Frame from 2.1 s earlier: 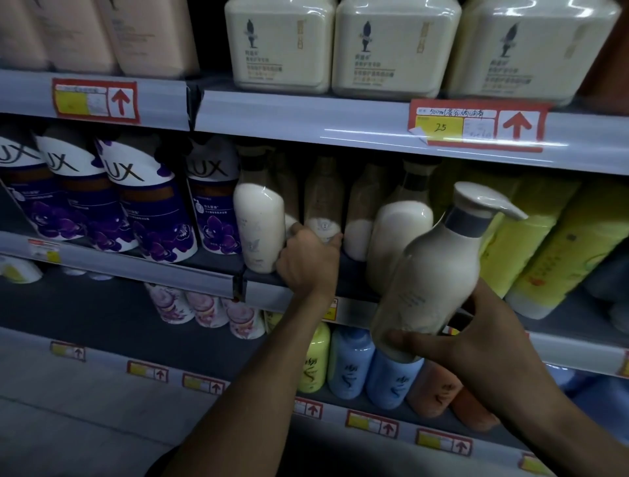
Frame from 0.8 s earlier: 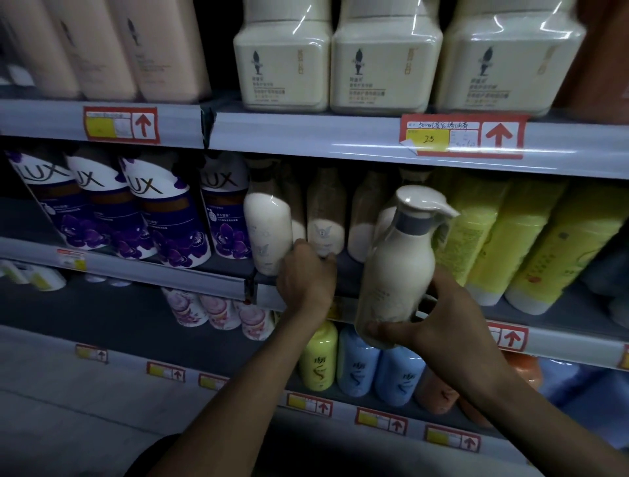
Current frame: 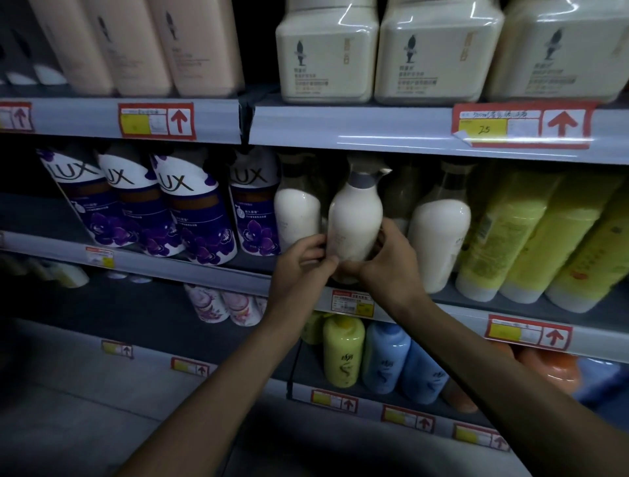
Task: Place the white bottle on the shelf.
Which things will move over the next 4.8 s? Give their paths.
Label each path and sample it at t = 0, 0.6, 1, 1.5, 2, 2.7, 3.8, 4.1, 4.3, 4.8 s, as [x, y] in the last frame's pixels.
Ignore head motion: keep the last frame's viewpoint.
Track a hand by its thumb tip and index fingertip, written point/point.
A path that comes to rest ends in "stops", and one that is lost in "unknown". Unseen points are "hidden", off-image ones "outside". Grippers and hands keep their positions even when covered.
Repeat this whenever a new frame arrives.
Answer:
white pump bottle: [438, 234] [438, 234] [438, 234] [438, 234] [438, 234] [438, 234] [442, 230] [455, 243] [468, 236] [518, 283]
left hand: [331, 257]/[330, 235] [324, 268]/[324, 249] [337, 263]/[327, 251] [343, 257]/[329, 256] [343, 256]/[328, 257] [339, 265]/[327, 257] [457, 251]/[409, 220] [459, 275]/[421, 224] [457, 281]/[429, 227] [402, 280]/[405, 257]
right hand: [333, 266]/[360, 228] [332, 272]/[362, 229] [340, 275]/[364, 246] [341, 270]/[363, 244] [340, 268]/[363, 240] [344, 276]/[368, 241] [440, 289]/[450, 255] [420, 287]/[448, 256] [424, 287]/[449, 253] [463, 342]/[491, 293]

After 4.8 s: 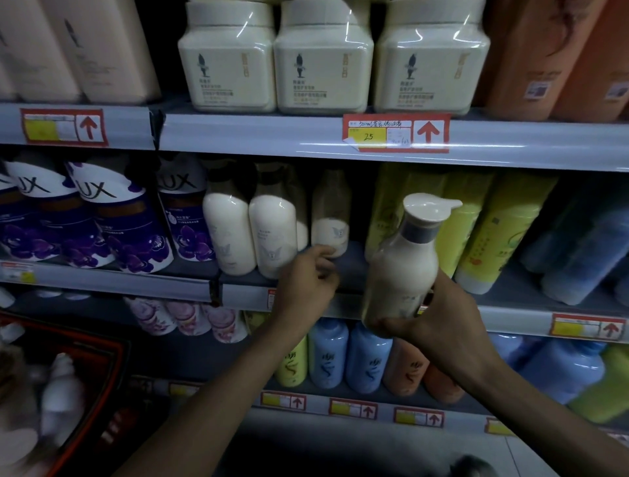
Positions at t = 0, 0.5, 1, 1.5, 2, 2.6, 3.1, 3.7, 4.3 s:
white pump bottle: [403, 268] [414, 269] [425, 267] [430, 268] [426, 270] [423, 270] [389, 259] [325, 228] [324, 228]
left hand: [332, 276]/[335, 254] [352, 241]/[315, 235] [350, 241]/[319, 241] [345, 248]/[315, 247] [341, 248]/[312, 249] [337, 248]/[313, 248] [326, 258]/[326, 258] [304, 261]/[306, 242] [292, 278]/[297, 264]
right hand: [377, 326]/[400, 280] [386, 328]/[410, 285] [398, 326]/[419, 284] [400, 328]/[423, 285] [396, 330]/[420, 286] [395, 329]/[418, 288] [369, 319]/[388, 275] [304, 267]/[334, 234] [307, 275]/[336, 240]

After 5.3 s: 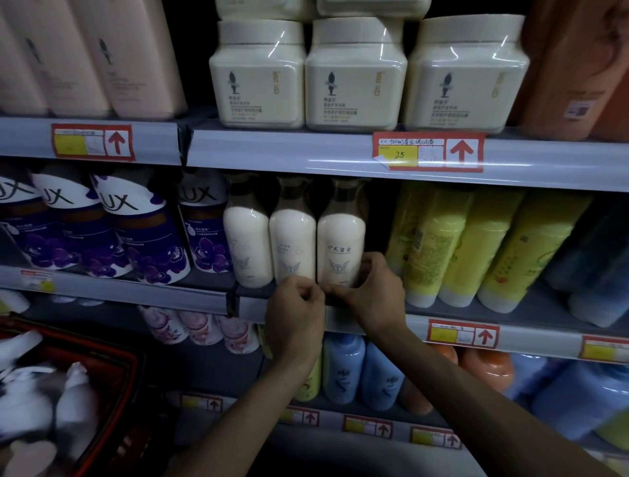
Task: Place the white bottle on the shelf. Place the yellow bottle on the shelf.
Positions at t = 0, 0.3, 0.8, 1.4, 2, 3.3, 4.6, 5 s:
yellow bottle with white cap: [434, 247] [434, 247] [434, 247] [434, 247] [441, 244] [486, 371] [549, 352] outside
yellow bottle with white cap: [403, 226] [403, 226] [403, 226] [403, 226] [403, 226] [403, 226] [425, 240] [485, 288]
left hand: [315, 286]/[317, 285] [304, 274]/[279, 273] [306, 272]/[280, 272] [359, 292]/[340, 273] [449, 267]/[412, 241] [396, 308]/[413, 282] [425, 284]/[397, 257] [441, 319]/[427, 274]
right hand: [323, 286]/[356, 264] [323, 285]/[354, 262] [323, 287]/[353, 262] [391, 324]/[415, 272] [451, 297]/[460, 269] [462, 341]/[448, 338] [496, 310]/[495, 300] outside/[628, 290]

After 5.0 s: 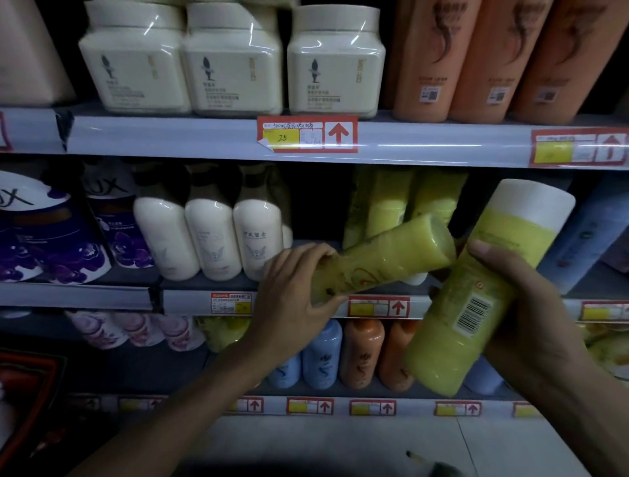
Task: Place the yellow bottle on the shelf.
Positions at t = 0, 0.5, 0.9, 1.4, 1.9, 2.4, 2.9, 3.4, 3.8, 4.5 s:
yellow bottle with white cap: [486, 287] [469, 323] [433, 323] [383, 340] [389, 335] [412, 343] [418, 341] [421, 347] [417, 344] [417, 339]
yellow bottle with white cap: [378, 261] [371, 263] [338, 278] [342, 280] [343, 271] [332, 221] [330, 217] [321, 214] [321, 209] [323, 208]
left hand: [346, 293]/[332, 252] [331, 270]/[312, 235] [342, 235]/[331, 216] [351, 230]/[356, 223] [365, 284]/[345, 243] [346, 242]/[319, 212] [343, 250]/[309, 231] [328, 255]/[309, 255] [326, 246]/[309, 255] [332, 244]/[313, 256]
right hand: [472, 251]/[459, 248] [443, 282]/[440, 275] [389, 310]/[408, 286] [351, 322]/[353, 292] [356, 303]/[369, 284] [374, 311]/[386, 296] [381, 310]/[393, 296] [389, 311]/[398, 299] [385, 313]/[395, 298] [384, 310]/[396, 298]

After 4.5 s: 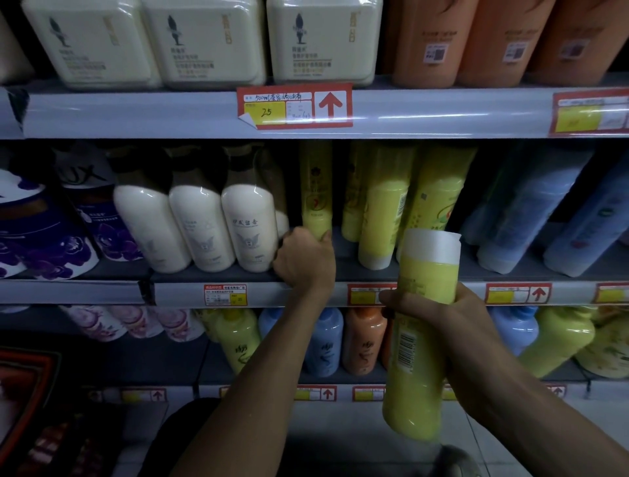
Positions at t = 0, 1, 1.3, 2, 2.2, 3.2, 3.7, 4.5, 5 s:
yellow bottle with white cap: [421, 332] [370, 275] [336, 256] [346, 214] [334, 212] [315, 208] stops
yellow bottle with white cap: [316, 192] [302, 185] [302, 185] [302, 185] [302, 185] hidden hidden hidden hidden
left hand: [329, 230]/[310, 243] [375, 305]/[365, 273] [338, 274]/[338, 252] [332, 251]/[313, 225] [323, 244]/[307, 232] [301, 248]/[306, 241] [307, 231]/[319, 233] [304, 233]/[319, 231] [306, 240]/[316, 236]
right hand: [384, 301]/[397, 287] [366, 236]/[366, 222] [371, 284]/[363, 251] [319, 271]/[332, 248] [317, 263]/[328, 239] [315, 270]/[331, 242] [317, 261]/[316, 234] [322, 262]/[316, 234] [330, 271]/[328, 240]

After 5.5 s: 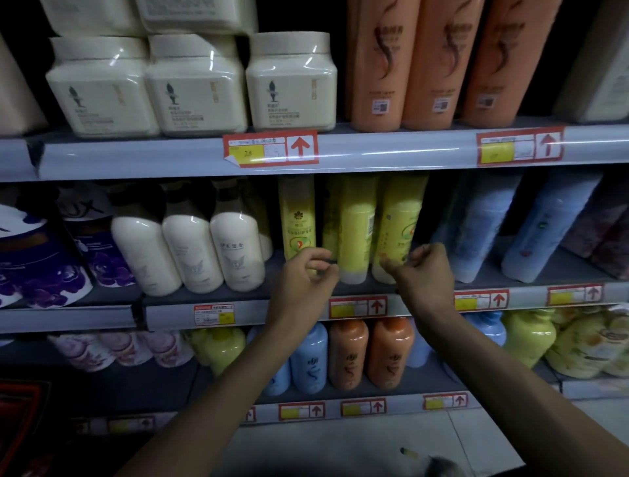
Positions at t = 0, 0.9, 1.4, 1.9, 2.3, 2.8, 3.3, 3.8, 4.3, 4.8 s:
yellow bottle with white cap: [356, 228] [358, 225] [358, 228] [332, 233] [299, 244] [298, 247] [317, 241] [359, 242] [428, 327] [423, 301]
yellow bottle with white cap: [398, 226] [416, 225] [429, 222] [433, 216] stops
left hand: [335, 264]/[333, 254] [373, 249]/[342, 243] [376, 253]/[346, 245] [351, 266]/[326, 248] [330, 273]/[311, 272] [329, 277]/[309, 282] [349, 269]/[322, 277] [399, 273]/[380, 269] [383, 292]/[396, 254] [417, 299]/[416, 288]
right hand: [377, 258]/[407, 257] [390, 256]/[417, 257] [406, 250]/[432, 258] [375, 254]/[387, 257] [365, 248]/[383, 251] [381, 250]/[389, 253] [372, 250]/[370, 265] [415, 257]/[397, 290] [428, 258]/[399, 279] [430, 241]/[398, 257]

